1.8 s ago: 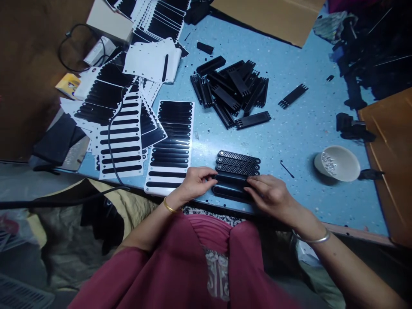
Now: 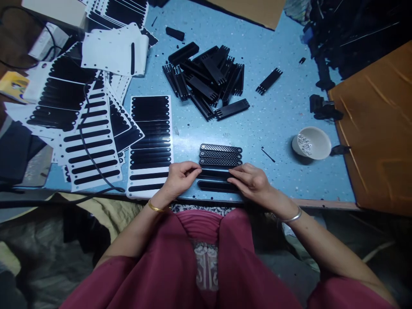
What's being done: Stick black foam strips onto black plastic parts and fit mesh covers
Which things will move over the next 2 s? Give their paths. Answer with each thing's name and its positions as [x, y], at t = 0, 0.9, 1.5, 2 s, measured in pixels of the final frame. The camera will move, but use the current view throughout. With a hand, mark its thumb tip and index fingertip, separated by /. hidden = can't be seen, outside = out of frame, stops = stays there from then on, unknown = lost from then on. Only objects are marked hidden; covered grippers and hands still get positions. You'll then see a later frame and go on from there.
left hand: [200, 170]/[202, 171] [201, 170]/[202, 172] [201, 170]/[202, 172] [155, 186]/[159, 182]
right hand: [230, 179]/[225, 173] [232, 180]/[227, 173] [239, 178]/[235, 170] [191, 221]/[177, 219]

